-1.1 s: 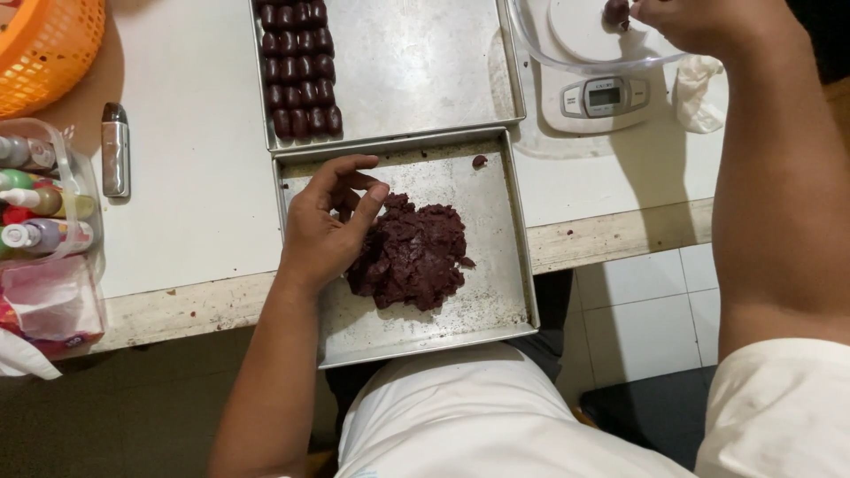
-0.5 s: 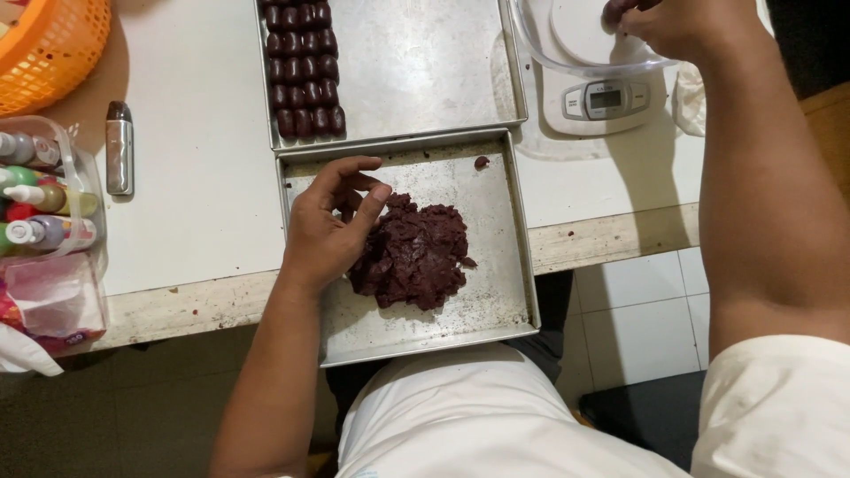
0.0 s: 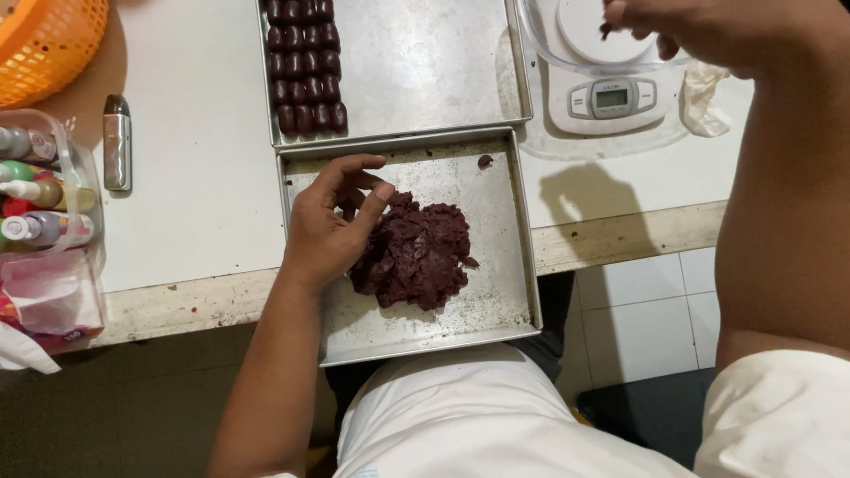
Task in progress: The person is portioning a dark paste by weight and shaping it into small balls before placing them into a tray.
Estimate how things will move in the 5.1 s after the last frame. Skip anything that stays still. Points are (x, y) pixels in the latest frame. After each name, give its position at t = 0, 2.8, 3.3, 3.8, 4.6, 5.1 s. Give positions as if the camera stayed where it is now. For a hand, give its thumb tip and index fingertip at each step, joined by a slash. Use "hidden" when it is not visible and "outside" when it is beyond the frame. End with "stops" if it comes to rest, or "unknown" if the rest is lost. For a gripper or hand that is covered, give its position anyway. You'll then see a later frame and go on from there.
dark paste portion: (607, 25) hidden (632, 25) hidden hidden hidden
left hand: (390, 191)/(382, 166) (375, 184)/(374, 169) (372, 181)/(366, 157) (368, 178)/(363, 156) (271, 28)/outside (230, 25)/outside

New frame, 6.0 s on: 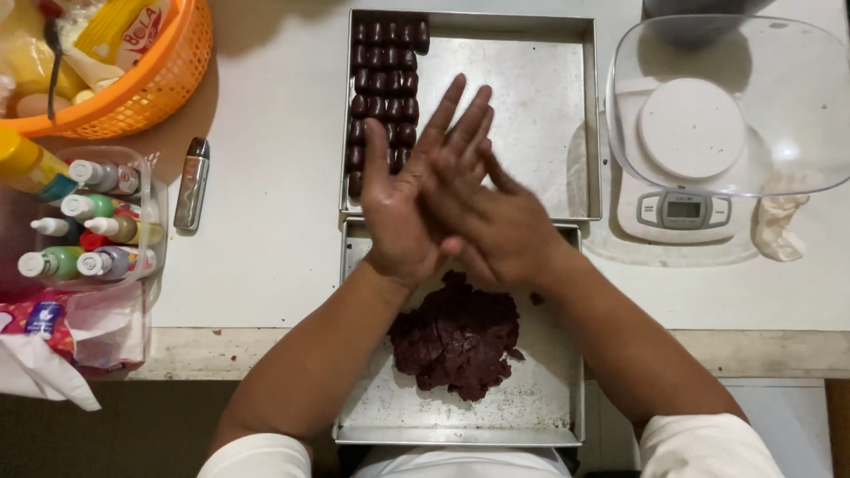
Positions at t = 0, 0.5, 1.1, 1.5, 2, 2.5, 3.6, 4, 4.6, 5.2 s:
left hand: (354, 126)/(445, 76) (331, 121)/(435, 64) (385, 121)/(476, 91) (311, 125)/(401, 60) (336, 117)/(429, 60) (339, 123)/(440, 63) (346, 111)/(449, 67) (332, 116)/(431, 59) (332, 119)/(435, 63) (393, 111)/(484, 100)
right hand: (438, 265)/(412, 200) (437, 256)/(412, 222) (443, 209)/(438, 183) (426, 250)/(406, 213) (430, 257)/(406, 204) (436, 247)/(412, 191) (431, 261)/(403, 208) (431, 250)/(412, 201) (437, 244)/(417, 194) (447, 211)/(447, 160)

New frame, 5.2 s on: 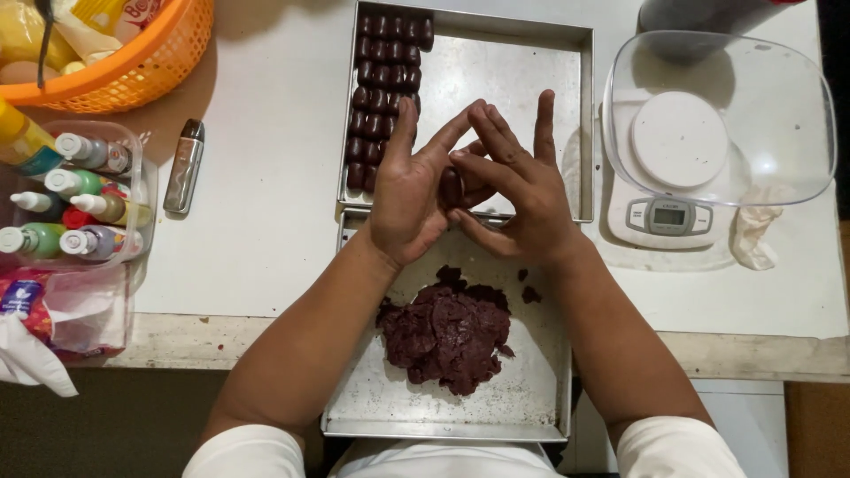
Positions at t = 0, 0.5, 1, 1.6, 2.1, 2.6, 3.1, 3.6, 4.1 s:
dark paste portion: (452, 186) (475, 141) (439, 67) (431, 56) stops
dark paste portion: hidden hidden hidden hidden hidden hidden hidden (475, 269) (504, 302)
left hand: (402, 102)/(488, 98) (311, 91)/(379, 48) (221, 104)/(302, 45) (225, 112)/(306, 51) (233, 113)/(313, 57) (248, 121)/(337, 83) (262, 126)/(349, 96) (263, 112)/(318, 43) (259, 114)/(333, 44)
right hand: (445, 205)/(449, 154) (462, 166)/(475, 121) (433, 83)/(439, 59) (435, 71)/(437, 37) (459, 143)/(414, 110) (529, 299)/(514, 266) (478, 281)/(455, 268) (487, 291)/(472, 275) (507, 319)/(495, 295)

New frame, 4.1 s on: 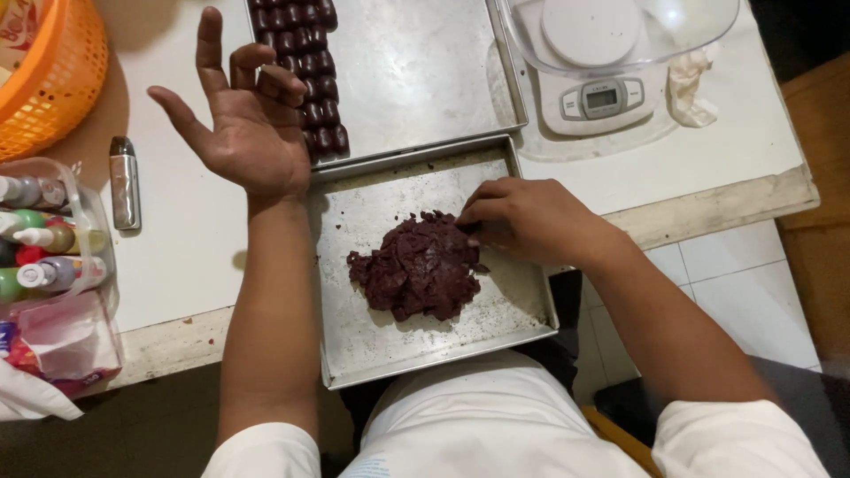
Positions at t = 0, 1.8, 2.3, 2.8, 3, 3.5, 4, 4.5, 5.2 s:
dark paste portion: (478, 234) (528, 170) (559, 90) outside outside outside outside (468, 28) hidden
left hand: (157, 94)/(213, 11) (163, 97)/(240, 20) (165, 92)/(247, 20) (171, 92)/(251, 23) (174, 91)/(254, 22) (176, 95)/(256, 25) (173, 92)/(255, 22) (249, 48)/(315, 23) (270, 94)/(351, 35)
right hand: (474, 240)/(458, 222) (532, 137)/(509, 157) unknown

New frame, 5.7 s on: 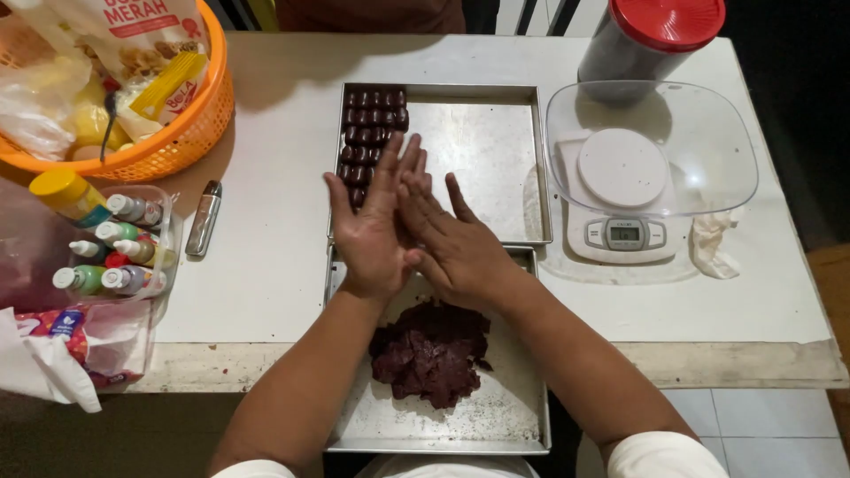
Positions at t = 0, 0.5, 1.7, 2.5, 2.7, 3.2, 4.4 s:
left hand: (320, 183)/(397, 132) (296, 184)/(366, 125) (306, 182)/(387, 133) (316, 189)/(398, 137) (298, 190)/(379, 132) (311, 179)/(394, 132) (299, 185)/(377, 131)
right hand: (401, 270)/(384, 202) (407, 262)/(396, 199) (400, 295)/(372, 234) (399, 291)/(368, 245) (403, 262)/(382, 213) (398, 290)/(373, 239) (400, 288)/(374, 239)

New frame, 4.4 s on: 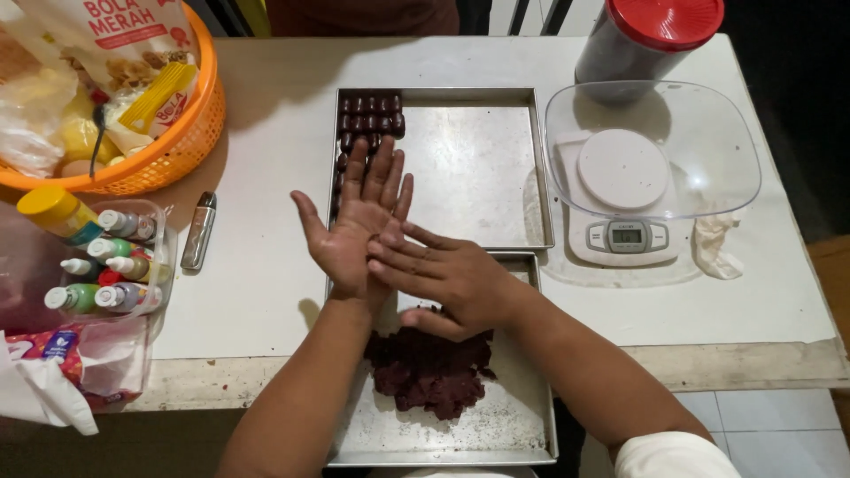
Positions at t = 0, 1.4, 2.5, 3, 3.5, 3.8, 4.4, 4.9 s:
dark paste portion: hidden (394, 223) (376, 253) (385, 244) (394, 236) (399, 231) (396, 226) (381, 234)
left hand: (293, 196)/(372, 139) (313, 185)/(393, 146) (281, 200)/(351, 138) (290, 208)/(384, 138) (344, 192)/(425, 157) (329, 198)/(389, 161) (306, 209)/(356, 152) (332, 201)/(416, 161)
right hand: (399, 300)/(371, 251) (408, 261)/(391, 210) (410, 319)/(378, 278) (401, 282)/(383, 229) (402, 291)/(379, 233) (427, 266)/(399, 210) (415, 267)/(391, 209) (405, 300)/(377, 241)

